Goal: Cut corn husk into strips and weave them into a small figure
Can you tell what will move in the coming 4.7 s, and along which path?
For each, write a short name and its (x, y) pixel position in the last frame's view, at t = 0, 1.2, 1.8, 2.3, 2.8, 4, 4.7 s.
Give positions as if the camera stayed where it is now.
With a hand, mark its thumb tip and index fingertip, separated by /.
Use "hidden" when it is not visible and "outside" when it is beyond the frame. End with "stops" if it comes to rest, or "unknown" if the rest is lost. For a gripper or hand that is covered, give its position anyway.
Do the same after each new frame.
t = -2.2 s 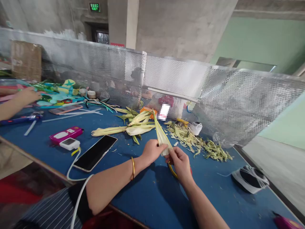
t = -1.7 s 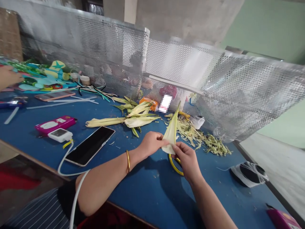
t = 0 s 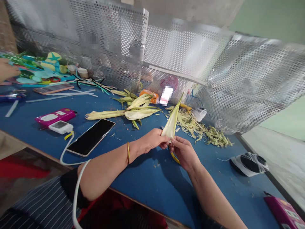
pale green corn husk: (171, 123) (169, 126) (171, 124) (168, 126) (171, 126) (170, 131) (163, 146)
narrow corn husk strip: hidden hidden hidden hidden (179, 145) (178, 150) (168, 156)
left hand: (172, 140)/(170, 142) (172, 136)/(171, 139) (171, 135)/(169, 138) (172, 133)/(169, 139) (174, 133)/(170, 139) (172, 133)/(165, 138) (171, 134)/(165, 139)

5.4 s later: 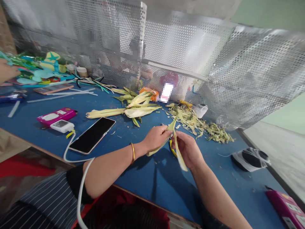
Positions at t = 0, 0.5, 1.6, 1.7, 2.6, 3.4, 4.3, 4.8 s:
pale green corn husk: (163, 140) (160, 150) (157, 139) (157, 142) (159, 143) (176, 122) stops
narrow corn husk strip: (179, 153) (173, 155) (217, 163) (220, 157) hidden hidden (203, 152) (203, 152)
left hand: (173, 130)/(166, 137) (172, 132)/(167, 138) (165, 128)/(163, 134) (165, 128)/(164, 135) (166, 126)/(164, 131) (172, 134)/(171, 136) (172, 136)/(173, 139) (171, 138)/(173, 141)
right hand: (176, 131)/(175, 139) (172, 134)/(174, 142) (203, 132)/(205, 139) (205, 129)/(208, 137) (173, 132)/(173, 139) (174, 131)/(175, 136) (173, 133)/(174, 138) (171, 134)/(173, 140)

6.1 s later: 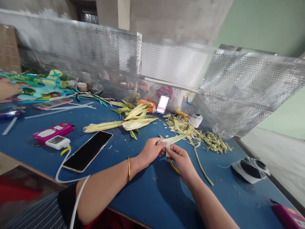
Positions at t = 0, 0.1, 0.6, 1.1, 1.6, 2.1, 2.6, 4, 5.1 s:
pale green corn husk: (172, 141) (172, 140) (177, 142) (173, 140) (175, 140) (174, 140) (174, 138) (168, 142) (160, 147)
narrow corn husk strip: hidden hidden hidden hidden (167, 158) (169, 157) (182, 155) (170, 165) (196, 179)
right hand: (165, 147)/(168, 155) (165, 147)/(167, 155) (170, 143)/(169, 148) (164, 148)/(168, 158) (167, 148)/(170, 158) (170, 149)/(172, 157) (177, 147)/(182, 157) (173, 142)/(176, 149) (180, 153)/(185, 162)

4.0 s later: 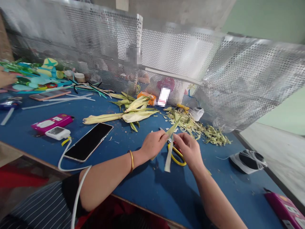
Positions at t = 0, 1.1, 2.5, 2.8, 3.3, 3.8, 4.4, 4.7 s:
pale green corn husk: (168, 134) (160, 139) (161, 137) (158, 134) (160, 138) (160, 136) (171, 129) (170, 129)
narrow corn husk strip: (169, 156) (194, 169) (194, 147) stops
left hand: (168, 135)/(163, 142) (164, 133)/(163, 140) (162, 129)/(161, 135) (159, 127)/(158, 133) (162, 130)/(161, 136) (161, 128)/(160, 134) (171, 136)/(168, 139) (172, 136)/(168, 141)
right hand: (173, 134)/(176, 141) (181, 144)/(185, 153) (163, 147)/(166, 154) (166, 141)/(170, 155) (163, 146)/(167, 152) (164, 142)/(164, 147) (167, 139)/(170, 145) (168, 139)/(169, 143)

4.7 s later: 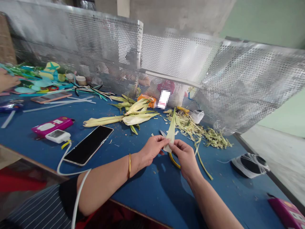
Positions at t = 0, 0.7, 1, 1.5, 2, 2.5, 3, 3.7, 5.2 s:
pale green corn husk: (171, 132) (173, 131) (173, 131) (176, 129) (179, 133) (175, 136) (175, 136) (173, 139) (170, 142)
right hand: (169, 142)/(170, 146) (170, 144)/(167, 144) (170, 144)/(168, 143) (173, 142)/(170, 144) (174, 138)/(171, 142) (168, 146)/(167, 151) (177, 138)/(172, 143) (171, 145)/(172, 149) (168, 142)/(171, 150)

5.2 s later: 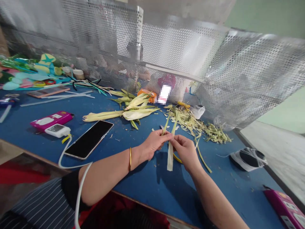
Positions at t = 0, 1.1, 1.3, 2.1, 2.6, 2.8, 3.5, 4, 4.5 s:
pale green corn husk: (171, 137) (159, 130) (158, 132) (157, 137) (157, 139) (158, 139) (164, 150) (161, 138) (159, 136)
narrow corn husk strip: (201, 157) (201, 157) (201, 157) (201, 157) (204, 160) (205, 160) (170, 153) (162, 141) (160, 139)
narrow corn husk strip: (196, 144) (196, 144) (196, 144) (196, 144) (196, 157) (202, 158) (169, 154) (161, 141) (159, 140)
left hand: (178, 135)/(170, 137) (164, 121)/(165, 132) (160, 120)/(163, 128) (160, 116)/(161, 125) (162, 124)/(163, 131) (163, 126)/(164, 133) (176, 138)/(178, 147) (163, 124)/(165, 127) (160, 122)/(162, 125)
right hand: (169, 137)/(172, 145) (165, 141)/(165, 149) (163, 141)/(165, 152) (159, 145)/(161, 155) (196, 145)/(198, 149) (198, 141)/(199, 146) (174, 136)/(177, 141) (167, 139)/(168, 144) (165, 143)/(167, 149)

